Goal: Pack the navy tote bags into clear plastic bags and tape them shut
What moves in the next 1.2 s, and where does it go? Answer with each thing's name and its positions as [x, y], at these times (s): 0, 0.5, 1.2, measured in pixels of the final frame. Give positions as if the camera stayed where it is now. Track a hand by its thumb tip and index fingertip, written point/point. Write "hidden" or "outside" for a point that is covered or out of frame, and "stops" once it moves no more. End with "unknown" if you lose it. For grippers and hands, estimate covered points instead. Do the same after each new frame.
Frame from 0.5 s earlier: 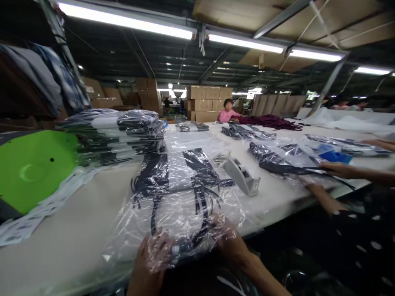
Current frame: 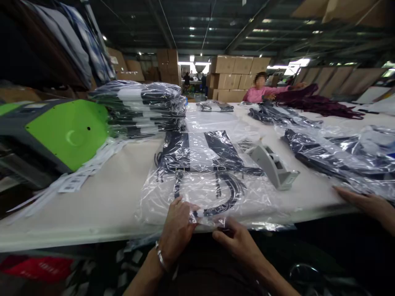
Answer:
left hand: [198, 216]/[200, 210] [194, 220]/[194, 207] [189, 217]/[192, 196]
right hand: [214, 231]/[212, 224] [205, 229]/[206, 234] [197, 221]/[196, 216]

